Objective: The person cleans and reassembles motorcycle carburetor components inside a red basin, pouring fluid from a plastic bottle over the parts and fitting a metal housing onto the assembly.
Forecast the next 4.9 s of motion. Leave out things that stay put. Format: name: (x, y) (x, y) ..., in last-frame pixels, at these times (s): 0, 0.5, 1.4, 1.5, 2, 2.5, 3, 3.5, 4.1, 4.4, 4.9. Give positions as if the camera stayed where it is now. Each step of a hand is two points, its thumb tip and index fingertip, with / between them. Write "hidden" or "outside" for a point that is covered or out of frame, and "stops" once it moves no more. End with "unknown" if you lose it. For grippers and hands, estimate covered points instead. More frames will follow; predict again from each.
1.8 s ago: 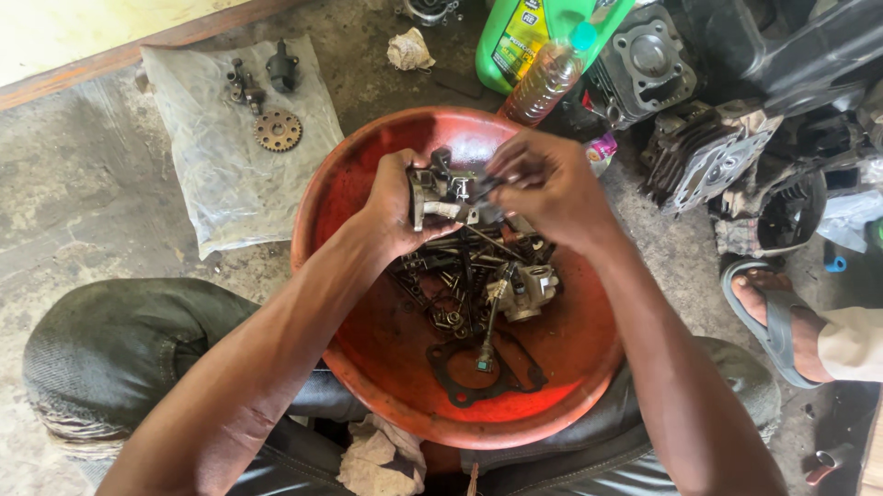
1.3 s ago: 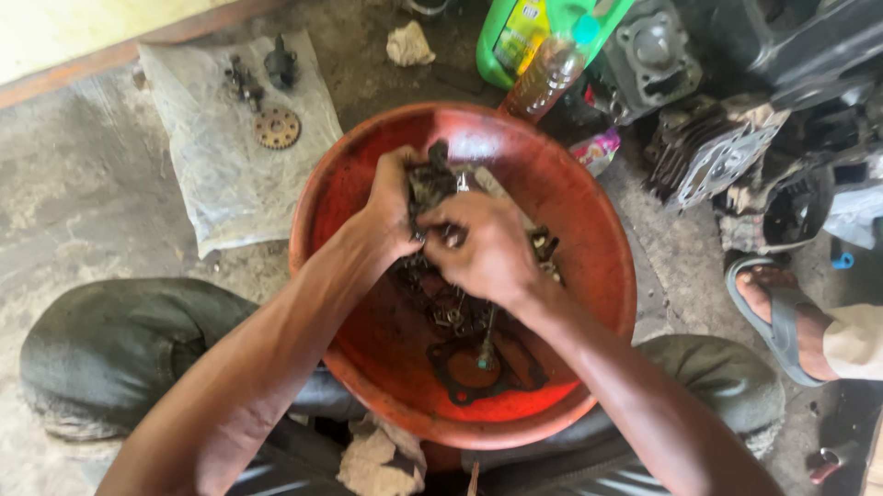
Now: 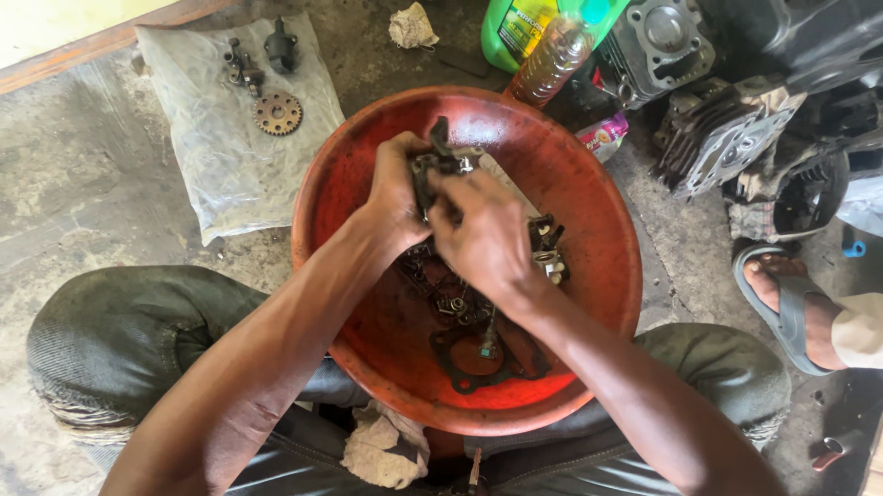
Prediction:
metal intake manifold with black bracket: (433, 174) (432, 163) (430, 155) (437, 159) (431, 159) (426, 144) (448, 175) (442, 187) (441, 198) (440, 195) (446, 192)
small dark scrubbing rag: (448, 209) (457, 229) (463, 216) (468, 208) (493, 178) (484, 200) (496, 184) (514, 162) (477, 181) (477, 192) (496, 184)
left hand: (425, 136)/(454, 154) (404, 138)/(444, 145) (397, 143)/(454, 142) (404, 138)/(452, 139) (398, 137)/(453, 129) (396, 127)/(432, 109) (427, 130)/(454, 140) (444, 126)/(462, 158) (457, 134)/(460, 163) (455, 136)/(459, 161) (473, 151)/(475, 172)
right hand: (441, 202)/(437, 174) (434, 224)/(431, 186) (428, 213)/(430, 194) (433, 204)/(440, 197) (507, 165)/(507, 152) (489, 211)/(478, 203) (482, 204)/(483, 190) (499, 191)/(496, 155) (461, 181)/(456, 163) (466, 215)/(464, 184) (475, 200)/(471, 176)

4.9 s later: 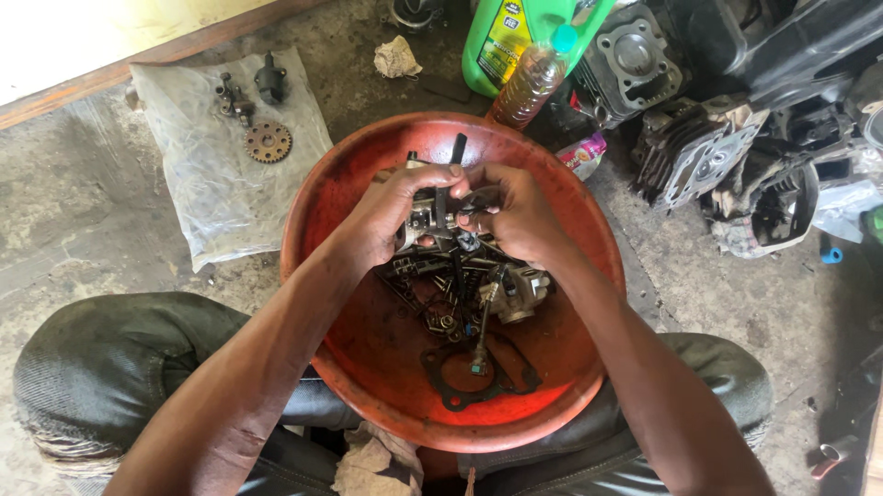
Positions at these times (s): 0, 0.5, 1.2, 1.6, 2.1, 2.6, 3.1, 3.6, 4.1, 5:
metal intake manifold with black bracket: (429, 211) (427, 201) (423, 199) (420, 198) (423, 195) (421, 192) (427, 197) (431, 197) (422, 188) (421, 217)
small dark scrubbing rag: (479, 201) (489, 192) (464, 211) (462, 209) (460, 207) (451, 208) (478, 189) (475, 199) (480, 204) hidden
left hand: (453, 171)/(457, 190) (414, 165)/(433, 170) (413, 152)/(440, 176) (410, 154)/(433, 171) (410, 148)/(429, 161) (405, 150)/(427, 159) (413, 154)/(438, 162) (424, 159)/(436, 165) (409, 146)/(431, 154) (441, 174)/(450, 186)
right hand: (459, 217)/(455, 194) (483, 215)/(479, 190) (447, 219)/(458, 166) (447, 218)/(457, 182) (447, 201)/(463, 164) (448, 221)/(453, 185) (457, 190)/(460, 172) (446, 219)/(444, 191) (442, 221)/(462, 198) (461, 237)/(441, 215)

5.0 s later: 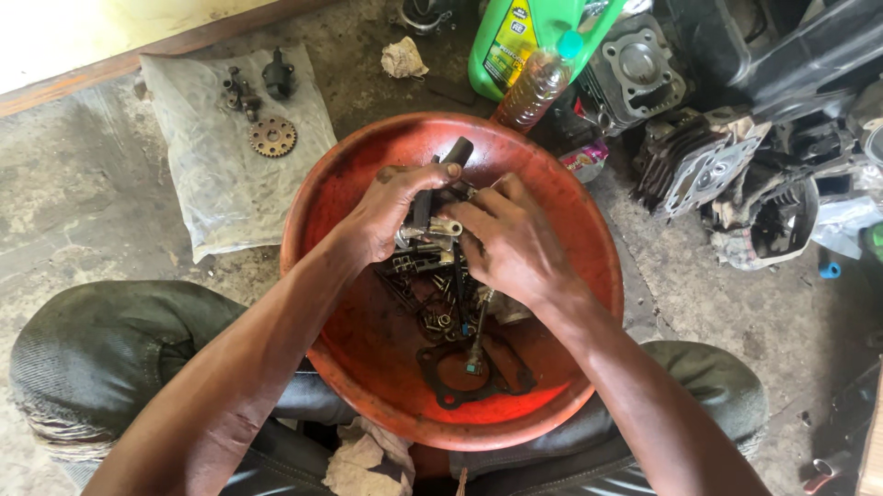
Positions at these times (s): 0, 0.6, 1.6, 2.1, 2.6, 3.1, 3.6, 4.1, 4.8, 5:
metal intake manifold with black bracket: (429, 214) (431, 217) (435, 210) (441, 215) (439, 220) (443, 222) (446, 222) (449, 218) (435, 211) (431, 185)
small dark scrubbing rag: hidden hidden hidden (486, 206) (484, 221) (488, 217) (491, 214) (494, 203) (516, 191) (518, 186)
left hand: (451, 171)/(458, 184) (449, 177)/(461, 180) (444, 167)/(455, 175) (459, 168)/(456, 178) (462, 172)/(462, 184) (465, 178)/(460, 181) (468, 177)/(453, 180) (469, 170)/(451, 185) (450, 169)/(448, 178) (419, 139)/(433, 159)
right hand: (468, 234)/(449, 212) (468, 229)/(449, 202) (492, 212)/(474, 198) (460, 203)/(464, 186) (467, 221)/(458, 210) (477, 226)/(464, 213) (471, 213)/(470, 199) (472, 198)/(473, 184) (506, 203)/(501, 187) (507, 204)/(502, 184)

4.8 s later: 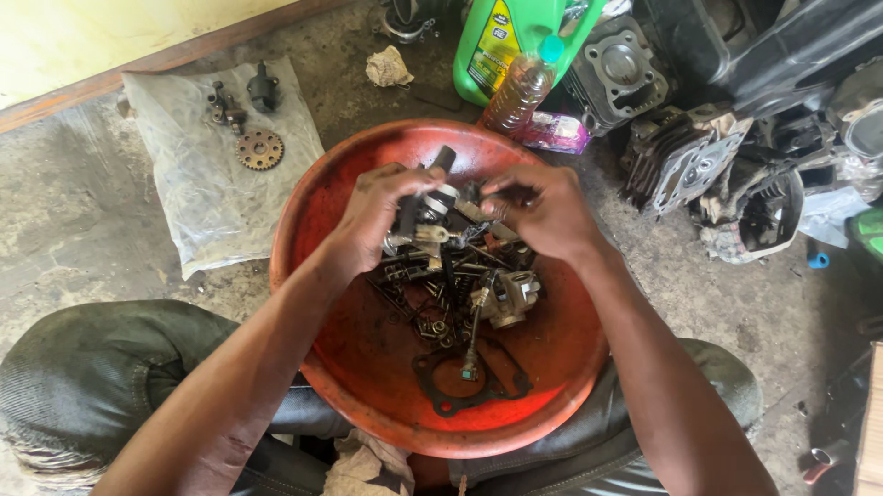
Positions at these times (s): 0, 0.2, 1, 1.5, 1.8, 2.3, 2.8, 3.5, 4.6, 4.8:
metal intake manifold with black bracket: (419, 220) (415, 195) (421, 187) (417, 200) (411, 189) (411, 197) (416, 191) (412, 190) (415, 195) (415, 187)
small dark scrubbing rag: (499, 197) (502, 192) (469, 216) (458, 199) (432, 237) (451, 214) (439, 243) (444, 234) (456, 216) (461, 204)
left hand: (432, 178)/(432, 187) (401, 150)/(416, 169) (395, 140)/(439, 168) (403, 162)/(431, 175) (398, 152)/(427, 163) (406, 163)/(436, 175) (413, 168)/(438, 182) (414, 174)/(396, 163) (412, 176)/(407, 161) (398, 151)/(427, 162)
right hand: (491, 209)/(485, 194) (492, 210)/(487, 191) (484, 227)/(468, 219) (440, 195)/(432, 175) (420, 241)/(409, 229) (427, 216)/(427, 194) (447, 237)/(416, 239) (447, 237)/(424, 228) (454, 200)/(438, 198) (463, 211)/(459, 198)

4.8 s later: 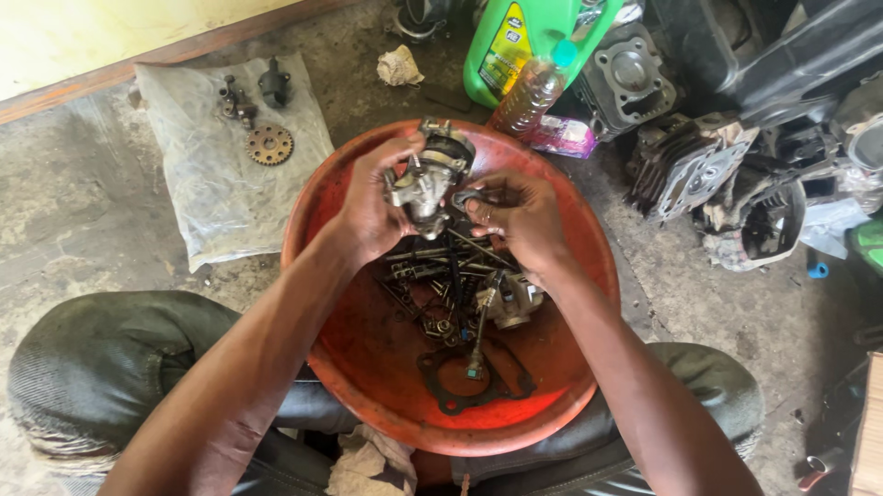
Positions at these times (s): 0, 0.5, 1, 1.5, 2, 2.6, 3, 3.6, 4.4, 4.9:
metal intake manifold with black bracket: (429, 180) (437, 165) (440, 164) (445, 169) (444, 172) (428, 168) (427, 165) (440, 187) stops
small dark scrubbing rag: (473, 198) (461, 199) (465, 205) (468, 210) (470, 215) (465, 210) (445, 194) hidden hidden hidden
left hand: (414, 143)/(441, 156) (401, 158)/(437, 155) (428, 148)/(445, 153) (434, 152)/(449, 151) (436, 165)/(445, 155) (398, 134)/(430, 153) (404, 138)/(433, 150) (430, 152)/(448, 178) (427, 160)/(448, 188) (432, 171)/(427, 169)
right hand: (475, 206)/(472, 193) (457, 200)/(463, 185) (466, 209)/(438, 199) (482, 210)/(457, 198) (486, 214)/(461, 198) (449, 198)/(448, 190) (446, 202)/(443, 200) (454, 216)/(435, 176) (475, 218)/(456, 204) (487, 225)/(456, 209)

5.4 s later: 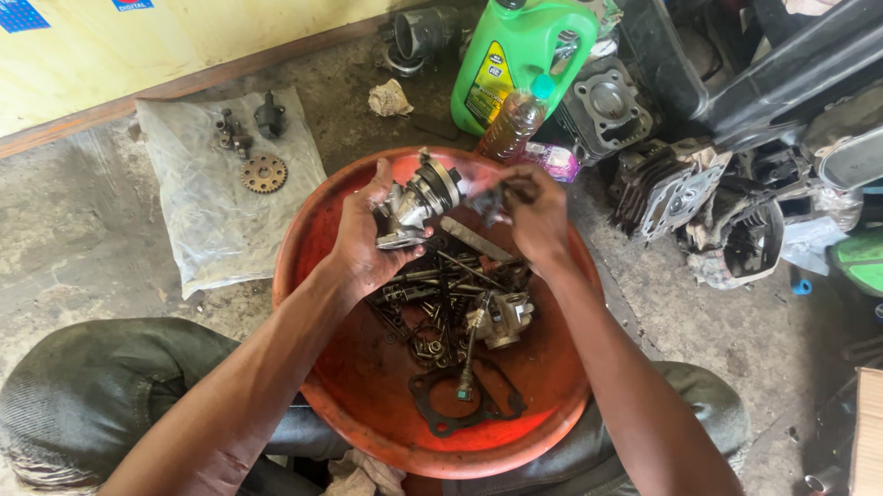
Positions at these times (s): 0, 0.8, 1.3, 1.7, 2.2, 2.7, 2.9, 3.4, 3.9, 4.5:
metal intake manifold with black bracket: (418, 203) (406, 204) (413, 216) (422, 226) (417, 209) (425, 207) (421, 207) (438, 204) (432, 206) (419, 203)
small dark scrubbing rag: (497, 198) (476, 217) (464, 228) (454, 217) (445, 236) (458, 231) (472, 214) (475, 219) (464, 218) (455, 220)
left hand: (376, 158)/(415, 188) (381, 167)/(420, 190) (399, 180)/(423, 207) (411, 195)/(427, 209) (395, 181)/(432, 198) (404, 180)/(439, 190) (396, 181)/(439, 190) (409, 193)/(432, 197) (404, 205)/(438, 195) (389, 193)/(428, 200)
right hand: (507, 200)/(500, 179) (473, 256)/(491, 253) (469, 233)/(473, 230) (445, 212)/(451, 201) (460, 235)/(442, 221) (439, 228)/(438, 217) (446, 226)/(461, 213) (454, 230)/(466, 209) (458, 217)/(456, 210) (467, 235)/(462, 211)

